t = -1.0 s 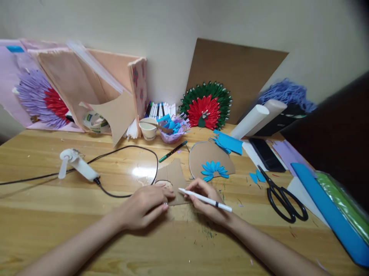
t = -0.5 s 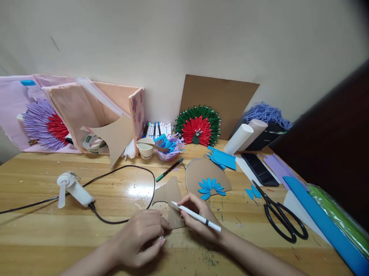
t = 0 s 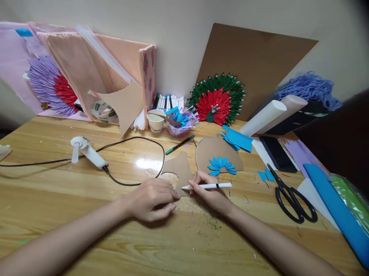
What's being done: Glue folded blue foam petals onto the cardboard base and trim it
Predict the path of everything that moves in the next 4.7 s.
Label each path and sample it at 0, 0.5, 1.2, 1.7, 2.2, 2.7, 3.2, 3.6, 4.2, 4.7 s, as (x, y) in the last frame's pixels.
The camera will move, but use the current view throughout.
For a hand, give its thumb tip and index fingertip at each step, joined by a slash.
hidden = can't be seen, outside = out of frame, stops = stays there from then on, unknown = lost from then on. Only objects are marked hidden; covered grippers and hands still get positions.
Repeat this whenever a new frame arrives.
white marker pen: (207, 186) (207, 187) (212, 186) (215, 185) (207, 190) (207, 188) (206, 186) (205, 185) stops
right hand: (189, 182)/(195, 189) (189, 183)/(195, 191) (193, 183)/(203, 194) (197, 178)/(205, 190) (189, 187)/(191, 190) (188, 184)/(192, 188) (189, 182)/(191, 186) (189, 181)/(191, 184) (189, 179)/(192, 182) (191, 176)/(193, 180)

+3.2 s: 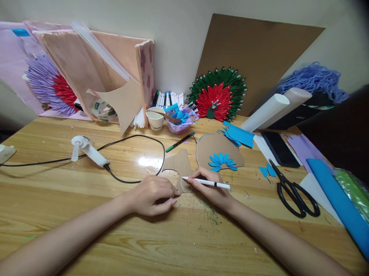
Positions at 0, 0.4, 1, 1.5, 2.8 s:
right hand: (189, 179)/(192, 182) (189, 178)/(191, 180) (189, 175)/(192, 179) (191, 173)/(193, 177) (194, 170)/(197, 177)

